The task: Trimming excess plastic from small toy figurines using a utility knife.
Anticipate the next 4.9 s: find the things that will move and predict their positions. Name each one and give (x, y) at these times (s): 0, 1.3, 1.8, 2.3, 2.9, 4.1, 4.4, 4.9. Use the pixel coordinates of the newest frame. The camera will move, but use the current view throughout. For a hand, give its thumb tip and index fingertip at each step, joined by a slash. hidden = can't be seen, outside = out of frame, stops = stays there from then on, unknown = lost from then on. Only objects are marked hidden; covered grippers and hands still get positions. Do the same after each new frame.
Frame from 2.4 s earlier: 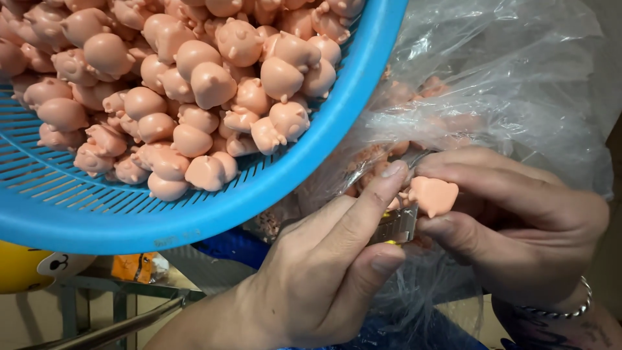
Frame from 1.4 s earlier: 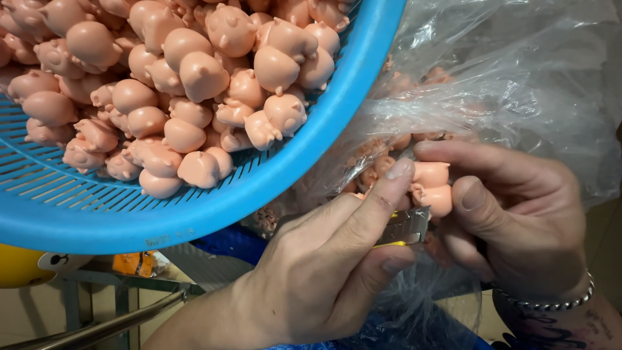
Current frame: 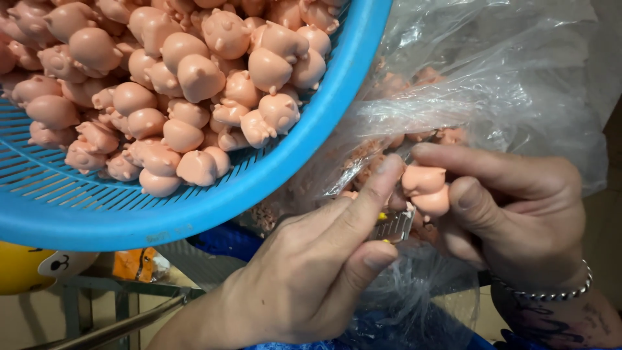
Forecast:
yellow utility knife: (391, 227) (337, 245) (384, 238) (388, 241) (386, 240) (387, 234) stops
pink toy figurine: (426, 190) (226, 105) stops
pink toy figurine: hidden (424, 195) (428, 198) (429, 210) (421, 190) (420, 198) stops
left hand: (389, 253)/(388, 173) (402, 284)/(371, 187) (392, 256)/(394, 183) (392, 258)/(400, 194) (388, 259)/(385, 175) (386, 258)/(389, 186) (384, 258)/(384, 181) (382, 258)/(387, 180)
right hand: (462, 194)/(431, 154) (423, 228)/(418, 164) (440, 234)/(441, 169) (435, 240)/(432, 188) (442, 213)/(412, 152) (429, 223)/(426, 160) (427, 228)/(424, 167) (427, 219)/(423, 162)

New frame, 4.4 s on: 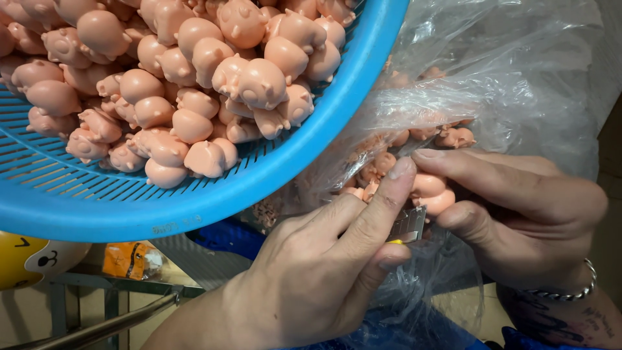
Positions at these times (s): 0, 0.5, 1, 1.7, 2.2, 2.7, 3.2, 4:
yellow utility knife: (403, 227) (404, 223) (351, 216) (357, 175) (356, 170) (388, 199) (364, 222) (326, 231)
pink toy figurine: (431, 193) (437, 194) (282, 116) (88, 18) stops
clear plastic bag of figurines: (457, 122) (457, 122) (457, 122) (445, 152) (443, 147) (457, 196) (440, 151) (440, 151)
handful of pink figurines: hidden hidden hidden hidden hidden (502, 137) (449, 210) (451, 217)
pink toy figurine: hidden hidden hidden hidden hidden hidden (416, 174) (387, 185)
left hand: (401, 249)/(402, 172) (399, 249)/(405, 171) (338, 244)/(340, 153) (361, 202)/(344, 135) (369, 195)/(352, 129) (395, 223)/(378, 143) (420, 227)/(355, 148) (381, 223)/(309, 150)
right hand: (438, 222)/(436, 161) (438, 213)/(435, 157) (474, 195)/(453, 129) (409, 175)/(423, 193) (448, 180)/(467, 166) (527, 78)/(467, 104) (430, 181)/(395, 162) (455, 178)/(396, 177)

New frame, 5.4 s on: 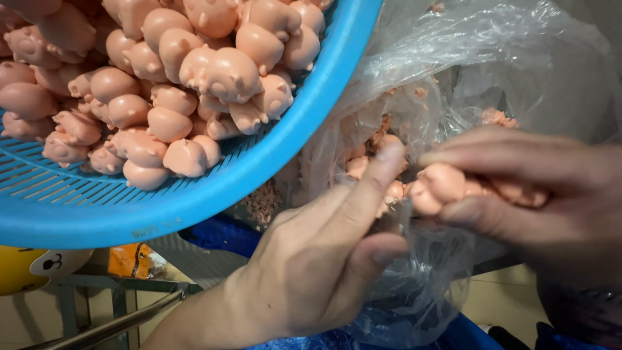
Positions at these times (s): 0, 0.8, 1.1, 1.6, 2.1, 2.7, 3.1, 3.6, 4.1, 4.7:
yellow utility knife: (391, 222) (409, 247) (414, 251) (410, 250) (406, 243) (409, 248) (409, 246) (401, 241) (401, 243) (395, 237)
handful of pink figurines: (505, 190) (502, 191) (502, 193) (502, 192) (505, 199) (512, 194) (517, 198) (521, 199) (524, 206) (516, 208)
pink toy figurine: (436, 189) (445, 213) (445, 219) (438, 221) (431, 218) (439, 216) (439, 217) (441, 217) (439, 212) (434, 209)
left hand: (398, 246)/(386, 153) (419, 271)/(422, 186) (414, 277)/(423, 189) (412, 277)/(427, 194) (402, 261)/(417, 190) (406, 274)/(424, 191) (404, 270)/(422, 195) (395, 264)/(415, 183) (404, 260)/(407, 173) (398, 253)/(400, 178)
right hand: (448, 215)/(428, 165) (470, 219)/(427, 188) (470, 225)/(425, 191) (467, 233)/(426, 199) (456, 239)/(419, 201) (462, 234)/(423, 199) (466, 234)/(429, 195) (469, 236)/(426, 202) (468, 233)/(429, 199) (455, 229)/(428, 190)

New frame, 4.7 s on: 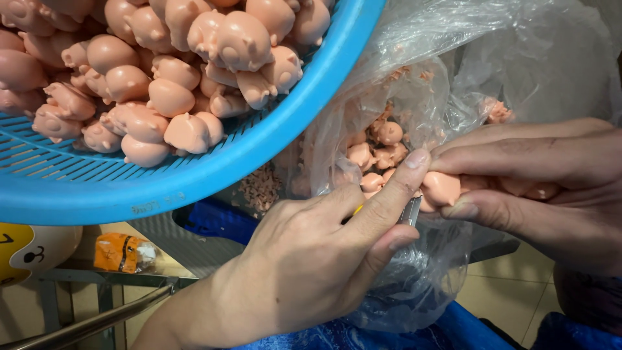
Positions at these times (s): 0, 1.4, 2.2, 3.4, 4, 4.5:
yellow utility knife: (404, 213) (360, 213) (334, 172) (389, 169) (381, 159) (396, 186)
handful of pink figurines: (520, 187) (515, 60) (476, 120) (497, 141) (518, 149) (505, 126)
pink toy figurine: (438, 191) (30, 63) stops
pink toy figurine: hidden hidden (413, 179) (430, 131) (447, 138) (438, 141)
left hand: (408, 228)/(410, 155) (384, 233)/(382, 166) (387, 194)/(391, 170) (387, 195)/(394, 127) (379, 185)/(384, 112) (401, 213)/(399, 130)
right hand: (459, 210)/(433, 172) (536, 112)/(451, 12) (440, 175)/(429, 122) (440, 171)/(430, 122) (452, 175)/(437, 135) (478, 138)/(429, 110)

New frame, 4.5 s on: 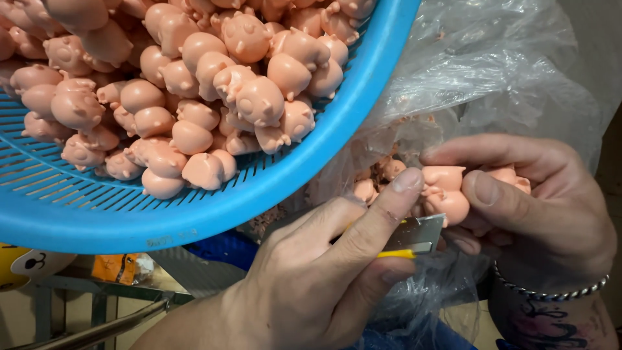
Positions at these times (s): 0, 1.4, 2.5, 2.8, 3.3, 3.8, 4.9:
yellow utility knife: (404, 238) (402, 239) (395, 246) (412, 258) (386, 239) (378, 215) (397, 220)
handful of pink figurines: (507, 182) (512, 195) (540, 178) outside (485, 206) (478, 171) (496, 211)
pink toy figurine: (444, 193) (438, 205) (453, 182) (281, 2) stops
pink toy figurine: hidden hidden hidden hidden (439, 154) (429, 163) (445, 196)
left hand: (408, 265)/(409, 185) (402, 262)/(406, 188) (393, 272)/(396, 188) (408, 282)/(422, 221) (394, 262)/(400, 196) (382, 240)/(383, 153) (392, 245)/(409, 184)
right hand: (482, 191)/(436, 159) (470, 206)/(433, 171) (487, 182)/(456, 140) (392, 10)/(444, 118) (479, 128)/(424, 112) (442, 188)/(432, 149) (424, 238)/(447, 178)

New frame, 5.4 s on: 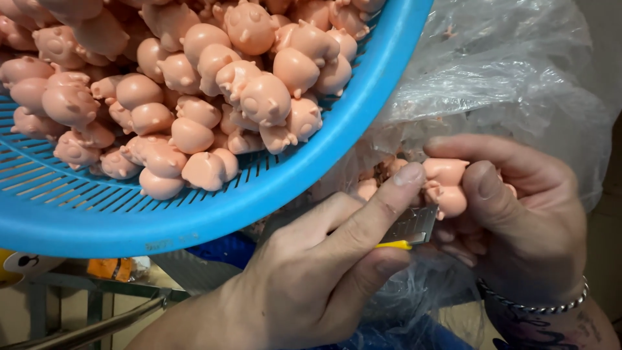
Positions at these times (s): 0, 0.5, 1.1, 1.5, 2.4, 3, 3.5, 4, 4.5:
yellow utility knife: (403, 230) (404, 230) (402, 233) (404, 232) (411, 234) (389, 234) (411, 266) (378, 289) (378, 247)
handful of pink figurines: (507, 192) (511, 200) (507, 195) (505, 196) (515, 213) (521, 202) (527, 192) (551, 165) hidden
pink toy figurine: (444, 187) (443, 196) (442, 195) (440, 194) (443, 205) (449, 194) (457, 184) outside outside
left hand: (401, 259)/(415, 178) (402, 260)/(412, 181) (405, 262)/(409, 181) (406, 259)/(409, 182) (401, 262)/(419, 192) (395, 267)/(442, 219) (410, 288)/(424, 209) (394, 323)/(397, 239) (387, 276)/(382, 184)
right hand: (481, 175)/(440, 149) (477, 183)/(436, 159) (477, 175)/(428, 161) (473, 175)/(427, 163) (467, 205)/(446, 171) (477, 183)/(445, 155) (496, 170)/(450, 137) (591, 1)/(514, 38) (460, 208)/(421, 144)

